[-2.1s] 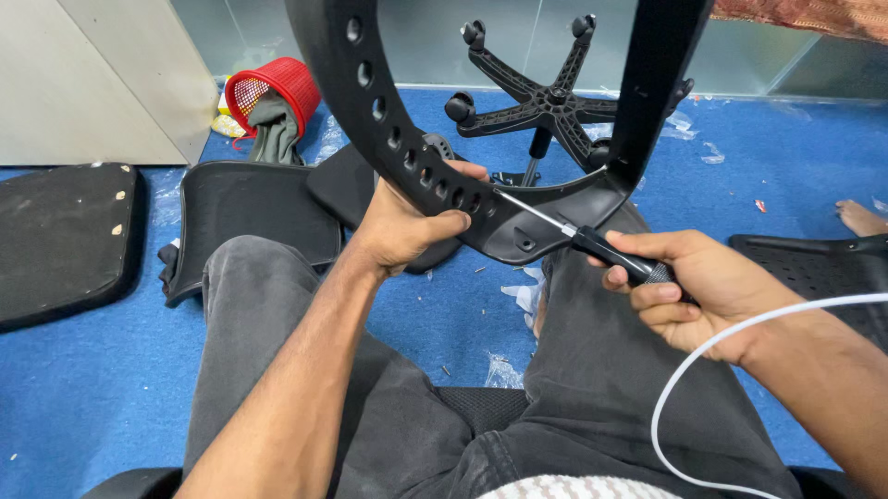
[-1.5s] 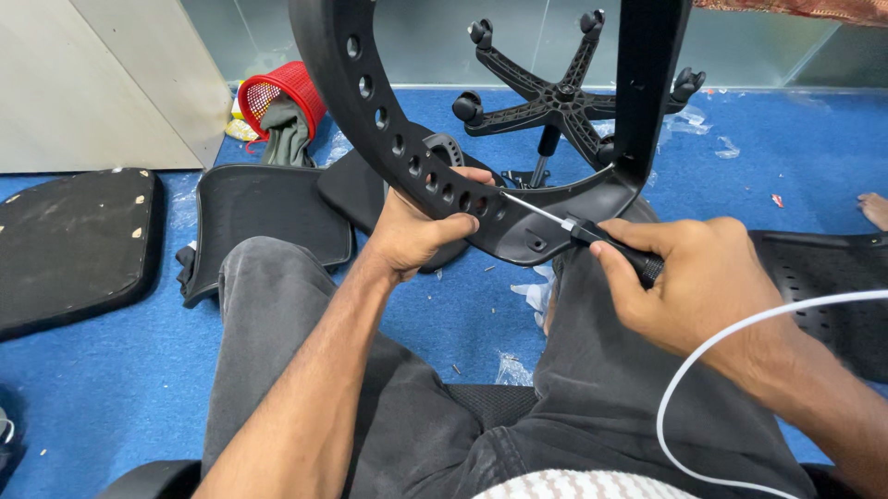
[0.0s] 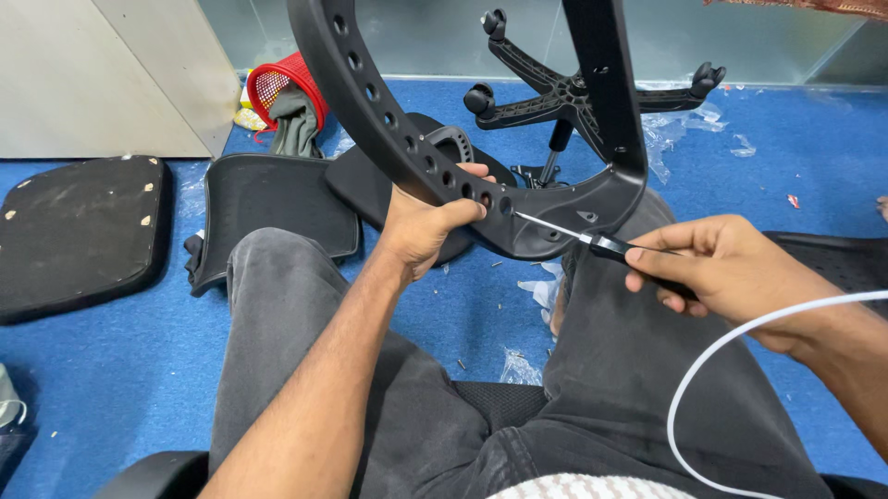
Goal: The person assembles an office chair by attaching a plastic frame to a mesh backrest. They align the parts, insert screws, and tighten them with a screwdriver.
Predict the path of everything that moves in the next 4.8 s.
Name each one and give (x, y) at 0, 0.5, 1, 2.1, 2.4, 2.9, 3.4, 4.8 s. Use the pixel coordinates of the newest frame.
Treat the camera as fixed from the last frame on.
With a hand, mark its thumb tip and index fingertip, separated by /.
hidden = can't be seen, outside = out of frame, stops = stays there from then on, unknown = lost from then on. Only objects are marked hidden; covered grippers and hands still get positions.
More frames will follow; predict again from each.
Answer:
black plastic loop armrest: (416, 155) (408, 158) (412, 160) (407, 168) (404, 167) (344, 221) (398, 281) (400, 311)
black-handled screwdriver: (610, 248) (665, 189) (631, 213) (619, 219) (617, 217) (503, 264) (451, 292) (423, 299)
left hand: (480, 212)/(483, 174) (470, 194)/(468, 163) (474, 194)/(472, 162) (463, 209)/(464, 163) (460, 199)/(460, 161) (376, 227)/(360, 236) (416, 303)/(401, 308) (422, 305)/(401, 319)
right hand: (632, 256)/(626, 276) (691, 200)/(678, 205) (665, 221)/(652, 232) (656, 233)/(638, 236) (660, 223)/(633, 239) (504, 247)/(513, 267) (447, 294)/(464, 306) (432, 342)/(452, 316)

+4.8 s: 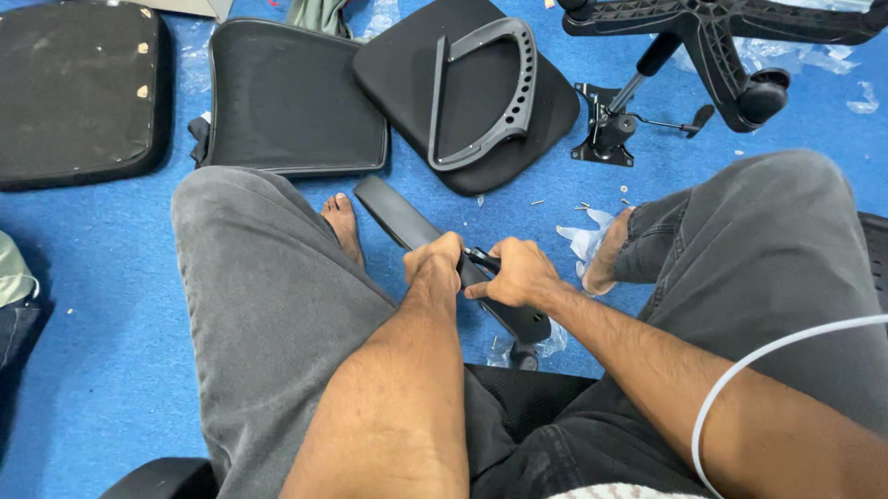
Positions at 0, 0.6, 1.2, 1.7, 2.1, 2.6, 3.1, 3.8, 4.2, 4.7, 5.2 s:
black plastic loop armrest: (433, 249) (422, 254) (407, 247) (402, 189) (393, 188) (392, 189) (393, 193) (386, 195) (391, 192) (387, 186) (386, 187)
black-handled screwdriver: (480, 258) (478, 280) (517, 272) (497, 248) (509, 230) (506, 253) stops
black plastic loop armrest: (493, 97) (493, 97) (493, 97) (493, 97) (493, 97) (493, 97) (467, 136) (519, 198) (523, 196) (546, 257) (540, 256)
left hand: (459, 248)/(432, 258) (453, 246)/(422, 265) (422, 231)/(395, 269) (416, 202)/(390, 204) (400, 191)/(354, 154) (401, 193)/(374, 196) (402, 195)/(379, 202) (393, 197)/(369, 204) stops
right hand: (470, 296)/(494, 268) (476, 284)/(489, 288) (507, 275)/(510, 281) (491, 254)/(496, 256) (498, 239)/(507, 235) (490, 159)/(494, 172) (478, 153)/(472, 160) (500, 273)/(500, 277) (505, 270)/(502, 277) (545, 333)/(559, 342) (539, 305)/(553, 310)

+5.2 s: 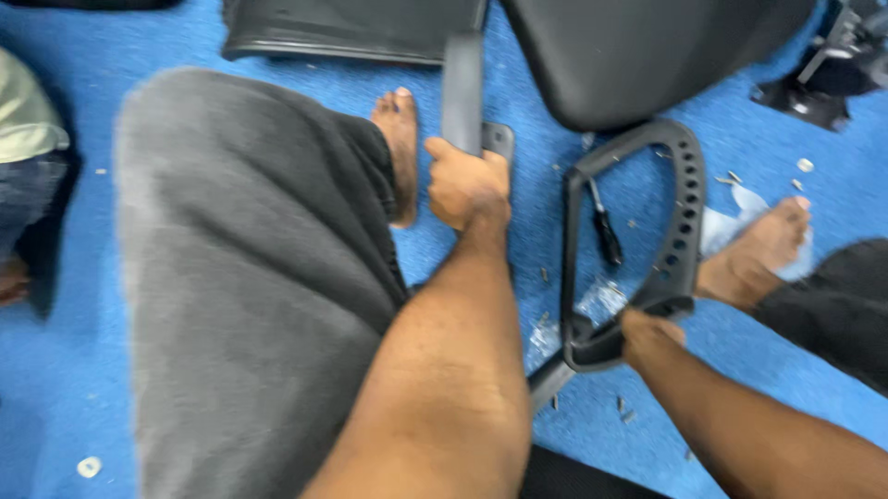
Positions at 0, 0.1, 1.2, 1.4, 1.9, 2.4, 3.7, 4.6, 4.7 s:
black plastic loop armrest: (469, 141) (468, 143) (473, 147) (476, 147) (478, 141) (474, 133) (483, 133) (798, 90) (782, 132)
black plastic loop armrest: (649, 249) (649, 247) (668, 268) stops
black fabric seat cushion: (645, 49) (645, 49) (620, 76) (629, 70) (647, 48) outside hidden hidden hidden
left hand: (482, 149)/(444, 156) (483, 147)/(445, 156) (488, 152)/(453, 161) (492, 146)/(458, 160) (492, 147)/(457, 155) (505, 149)/(470, 154) (546, 220)/(438, 177) unknown
right hand: (627, 311)/(643, 319) (629, 293)/(645, 299) (657, 60)/(607, 99) (662, 51)/(618, 90) (691, 32)/(658, 30) outside (700, 300)/(813, 276) (589, 365)/(712, 286) (589, 364)/(712, 289)

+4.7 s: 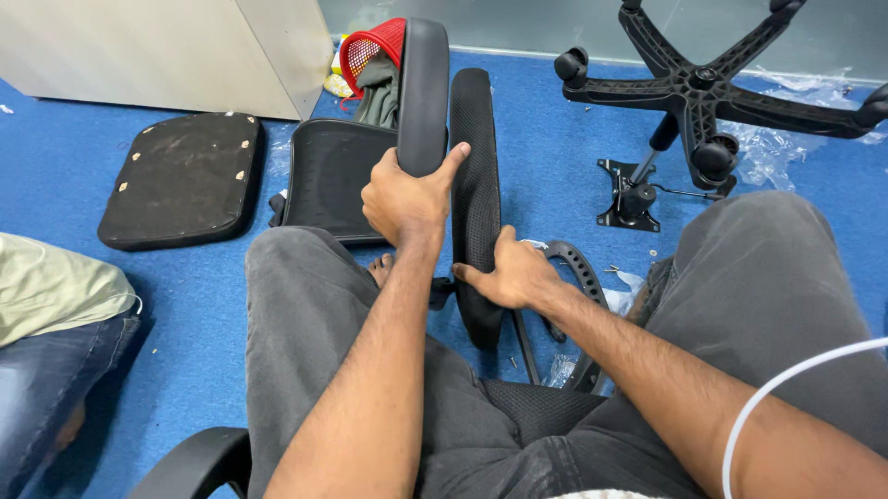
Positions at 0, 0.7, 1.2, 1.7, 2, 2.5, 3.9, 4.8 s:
black plastic loop armrest: (422, 152) (429, 189) (416, 192) (457, 199) (449, 210) (425, 201) (400, 217) (441, 245)
black fabric seat cushion: (476, 208) (473, 202) (462, 204) (497, 186) (504, 186) (506, 189) (472, 217) (483, 247)
left hand: (462, 146)/(418, 166) (471, 184)/(417, 199) (466, 197)/(405, 207) (483, 187)/(446, 205) (470, 193)/(436, 215) (440, 170)/(415, 198) (416, 164)/(370, 189) (471, 211)/(419, 232)
right hand: (456, 274)/(512, 245) (452, 275)/(493, 227) (543, 235)/(519, 222) (479, 172)/(514, 161) (491, 195)/(558, 173) (499, 143)/(527, 140) (459, 240)/(491, 206) (460, 303)/(517, 255)

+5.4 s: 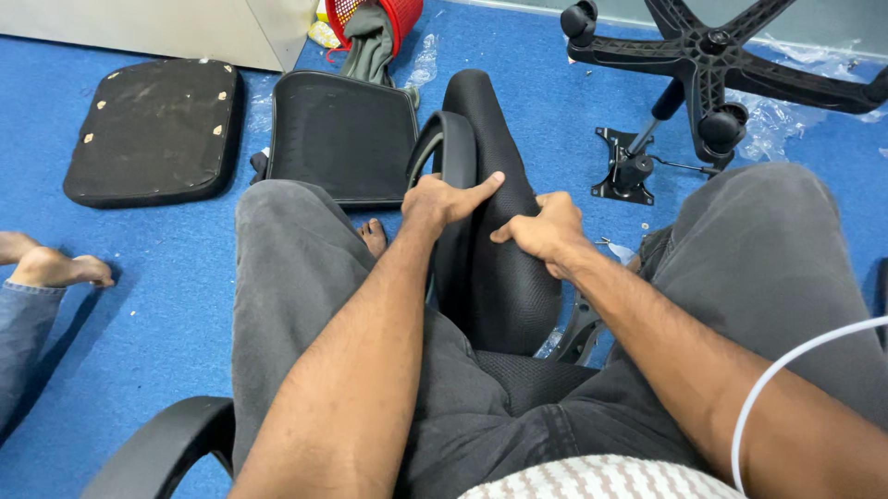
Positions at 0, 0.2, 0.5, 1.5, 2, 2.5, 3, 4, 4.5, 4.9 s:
black plastic loop armrest: (455, 208) (471, 209) (452, 190) (416, 219) (425, 217) (456, 228) (478, 223) (465, 224) (460, 224) (419, 219)
black fabric seat cushion: (502, 211) (504, 212) (484, 214) (459, 221) (465, 224) (502, 217) (525, 213) (492, 195) (483, 202) (447, 207)
left hand: (502, 184)/(439, 195) (517, 192)/(460, 185) (479, 187)/(431, 173) (467, 205)/(399, 214) (469, 199)/(410, 207) (495, 201)/(439, 198) (511, 228)/(462, 214) (493, 195)/(452, 200) (470, 145)/(437, 185) (433, 149)/(403, 186)
right hand: (495, 240)/(515, 225) (502, 234)/(526, 215) (467, 255)/(505, 225) (448, 309)/(484, 225) (448, 292)/(505, 228) (482, 247)/(537, 223) (523, 217)/(558, 212) (486, 221)/(502, 212) (493, 232)/(489, 193) (427, 283)/(455, 212)

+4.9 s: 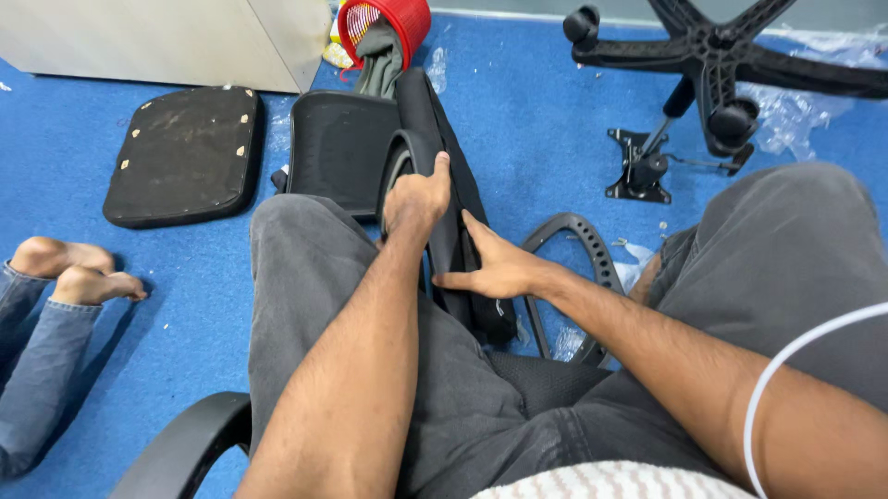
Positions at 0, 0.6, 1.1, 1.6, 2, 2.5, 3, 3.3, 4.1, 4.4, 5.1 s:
black plastic loop armrest: (430, 222) (439, 220) (466, 224) (494, 220) (509, 213) (548, 199) (567, 176) (583, 175) (506, 165) (496, 156) (550, 169)
black fabric seat cushion: (455, 208) (457, 207) (445, 186) (450, 187) (454, 182) (455, 189) (464, 191) (482, 195) (516, 221) (516, 211) (516, 211)
left hand: (440, 154)/(414, 191) (445, 147)/(424, 185) (458, 165)/(440, 155) (488, 167)/(433, 143) (470, 163)/(434, 137) (462, 181)/(419, 165) (489, 191)/(409, 185) (495, 175)/(453, 130) (556, 238)/(474, 197) (519, 183)/(498, 162) (484, 159)/(473, 187)
right hand: (438, 282)/(464, 213) (441, 277)/(480, 223) (476, 231)/(505, 178) (506, 218)/(511, 179) (522, 209)/(531, 178) (557, 180)/(554, 156) (577, 152)/(571, 128) (588, 154)/(579, 148) (563, 181)/(548, 174) (552, 176)/(545, 172) (506, 192)/(523, 183)

